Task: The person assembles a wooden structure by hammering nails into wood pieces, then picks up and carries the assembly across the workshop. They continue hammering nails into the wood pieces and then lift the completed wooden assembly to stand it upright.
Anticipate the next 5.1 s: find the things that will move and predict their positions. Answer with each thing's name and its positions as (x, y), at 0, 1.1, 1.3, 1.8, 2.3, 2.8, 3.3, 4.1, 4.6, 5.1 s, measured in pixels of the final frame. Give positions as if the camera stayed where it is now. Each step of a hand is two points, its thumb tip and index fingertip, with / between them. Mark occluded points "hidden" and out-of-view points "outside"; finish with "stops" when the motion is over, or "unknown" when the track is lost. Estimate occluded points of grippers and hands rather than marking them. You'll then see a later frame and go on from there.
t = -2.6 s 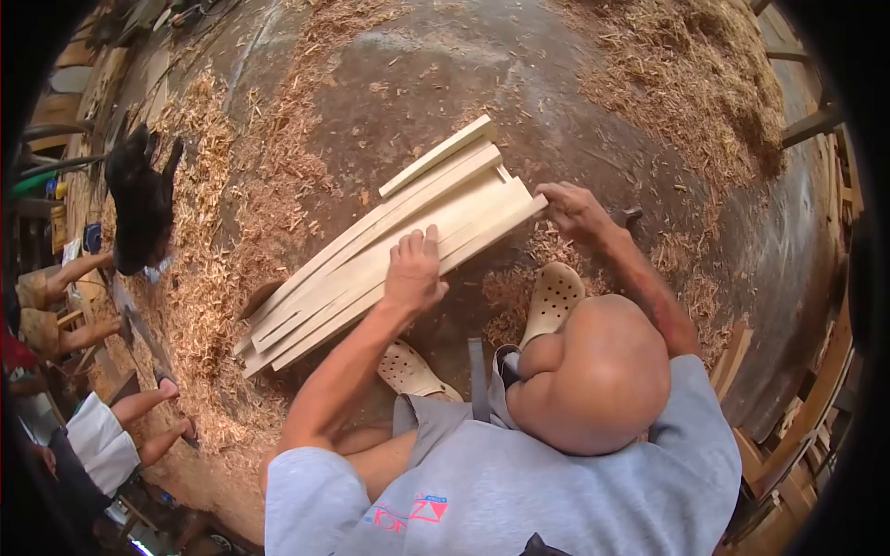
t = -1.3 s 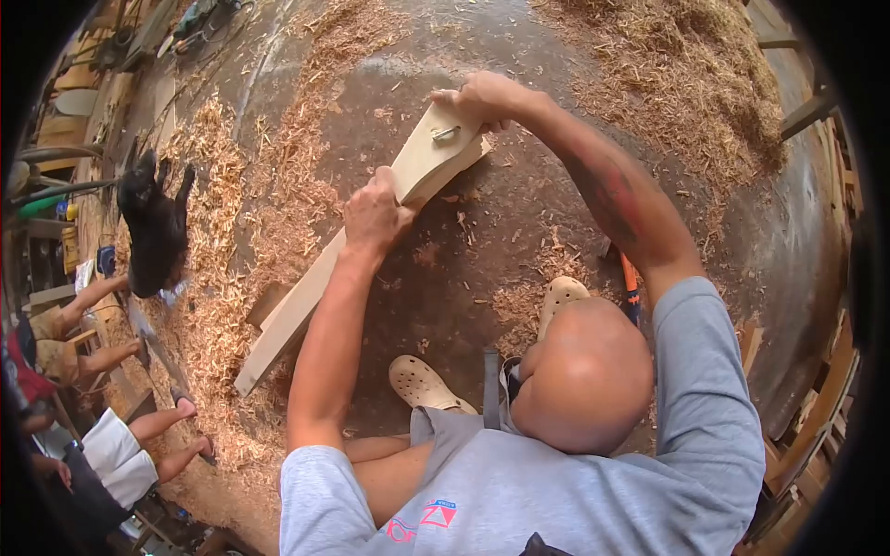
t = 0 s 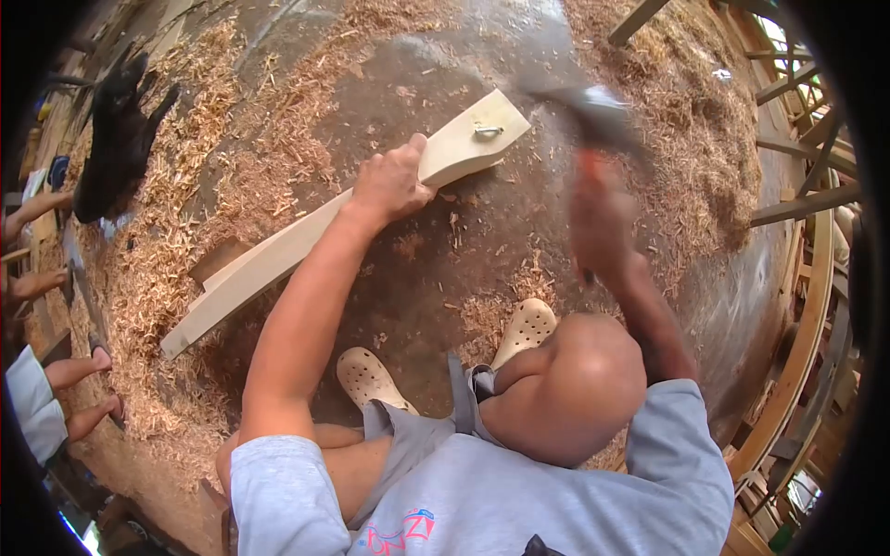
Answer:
bolted wooden slat assembly: (341, 222) (324, 229) (325, 228) (329, 230) (321, 228) (321, 228) (313, 234) (391, 265) (396, 263) (384, 263)
orange-handled claw hammer: (592, 167) (542, 158) (589, 115) (552, 150) (547, 151) (594, 121) (544, 146) (609, 305) stops
left hand: (425, 181)/(415, 154) (423, 180)/(416, 154) (424, 173)/(416, 146) (423, 177)/(418, 148) (423, 180)/(418, 148) (424, 180)/(414, 147) (421, 174)/(419, 144) (462, 286)/(480, 244) (423, 184)/(410, 173) (412, 193)/(397, 191)
right hand: (609, 173)/(590, 183) (585, 139)/(583, 143) (584, 114)/(581, 124) (546, 166)/(556, 163) (553, 158)/(564, 153) (570, 128)/(576, 118) (543, 160)/(558, 159) (573, 247)/(593, 236) (542, 220)/(535, 218) (517, 233)/(542, 229)

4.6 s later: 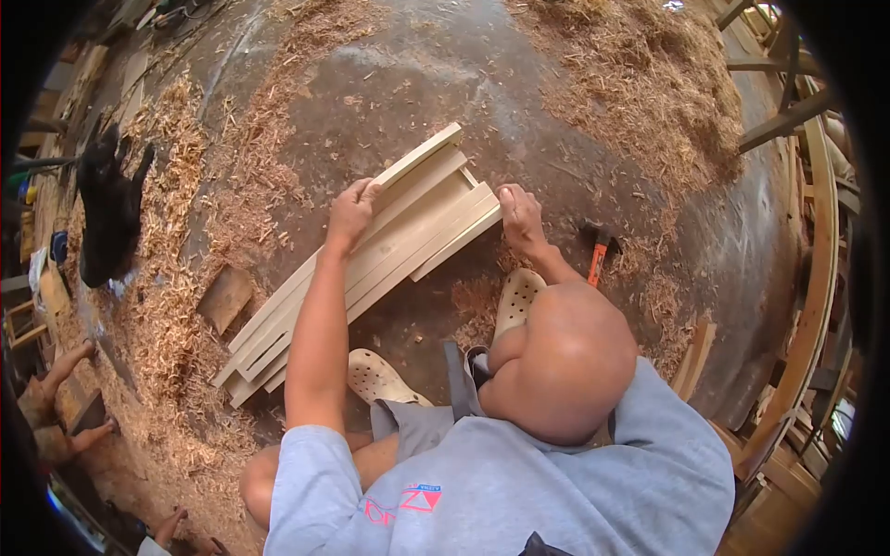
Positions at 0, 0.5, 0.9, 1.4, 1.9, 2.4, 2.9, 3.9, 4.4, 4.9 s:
bolted wooden slat assembly: (373, 261) (363, 264) (367, 263) (373, 235) (270, 234) hidden hidden hidden hidden hidden
left hand: (380, 181)/(370, 175) (375, 193)/(364, 194) (392, 233)/(370, 219) (358, 244)/(351, 207) (173, 292)/(170, 249) unknown
right hand: (505, 189)/(500, 189) (482, 207)/(511, 197) (441, 245)/(445, 242) (465, 215)/(451, 219) (494, 87)/(493, 109) unknown

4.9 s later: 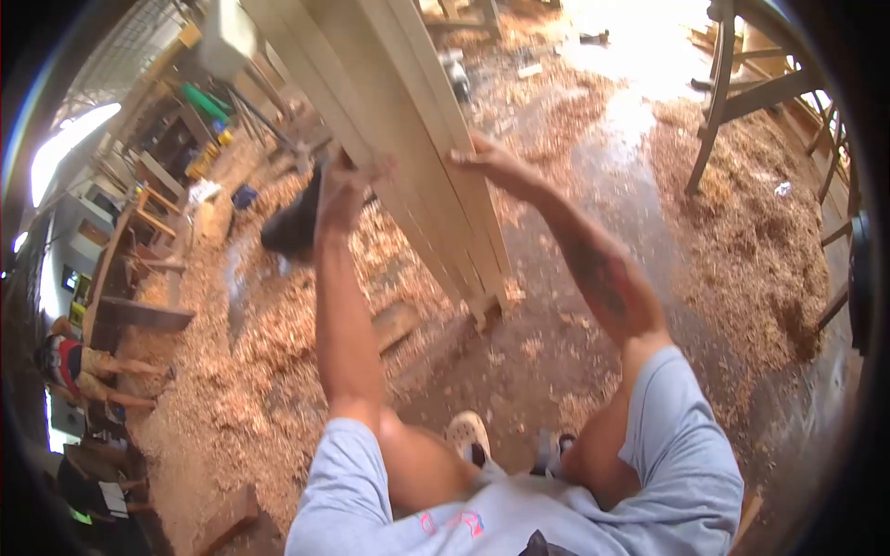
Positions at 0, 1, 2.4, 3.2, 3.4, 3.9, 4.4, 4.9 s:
bolted wooden slat assembly: (396, 132) (418, 180) (421, 179) (422, 185) (422, 185) (408, 161) (400, 125) (406, 124)
left hand: (391, 156)/(377, 131) (394, 157)/(386, 143) (387, 168)/(380, 152) (387, 172)/(382, 156) (387, 171)/(381, 156) (392, 183)/(385, 158) (441, 268)/(433, 244) (435, 271)/(423, 248)
right hand: (448, 153)/(441, 136) (446, 162)/(444, 144) (461, 177)/(452, 150) (459, 180)/(447, 150) (461, 182)/(448, 150) (462, 180)/(449, 146) (486, 222)/(480, 199) (494, 215)/(491, 200)

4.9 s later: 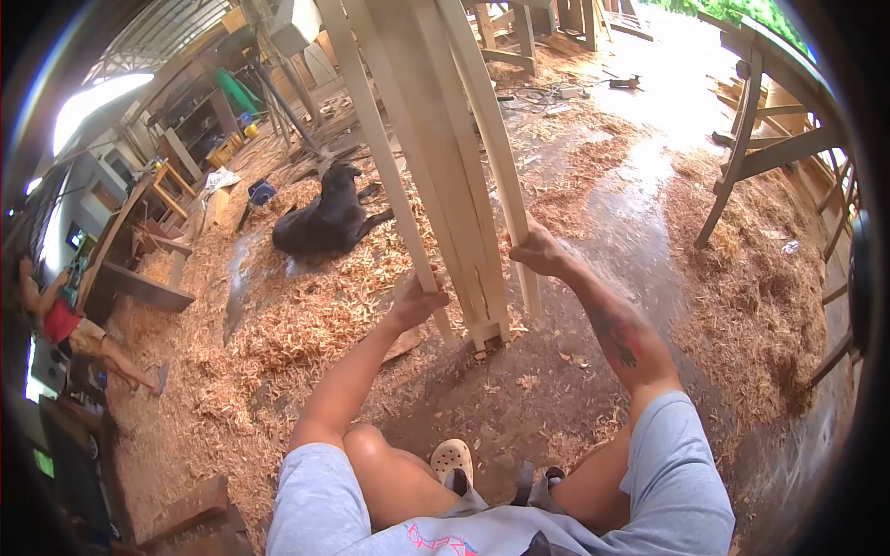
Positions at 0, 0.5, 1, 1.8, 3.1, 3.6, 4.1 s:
bolted wooden slat assembly: (438, 146) (435, 147) (445, 145) (476, 146) (447, 148) (444, 150) (443, 157)
left hand: (446, 295)/(437, 270) (442, 294)/(433, 271) (439, 290)/(430, 267) (445, 282)/(430, 244) (433, 285)/(424, 264) (433, 285)/(423, 266) (434, 290)/(427, 275)
right hand: (511, 247)/(510, 232) (506, 246)/(503, 228) (514, 243)/(510, 226) (529, 241)/(526, 231) (519, 239)/(519, 225) stops

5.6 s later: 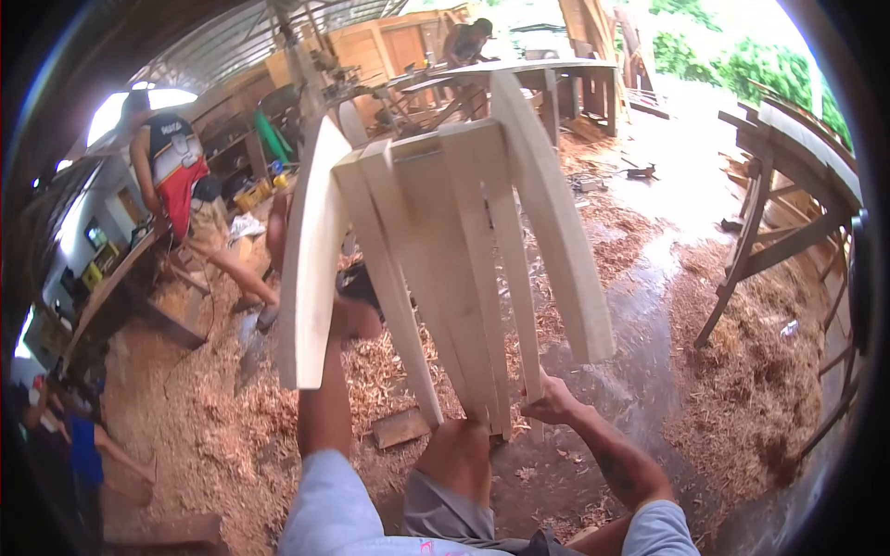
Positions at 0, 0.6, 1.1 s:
left hand: (374, 291)/(309, 174) (294, 200)/(324, 127) (383, 262)/(348, 228)

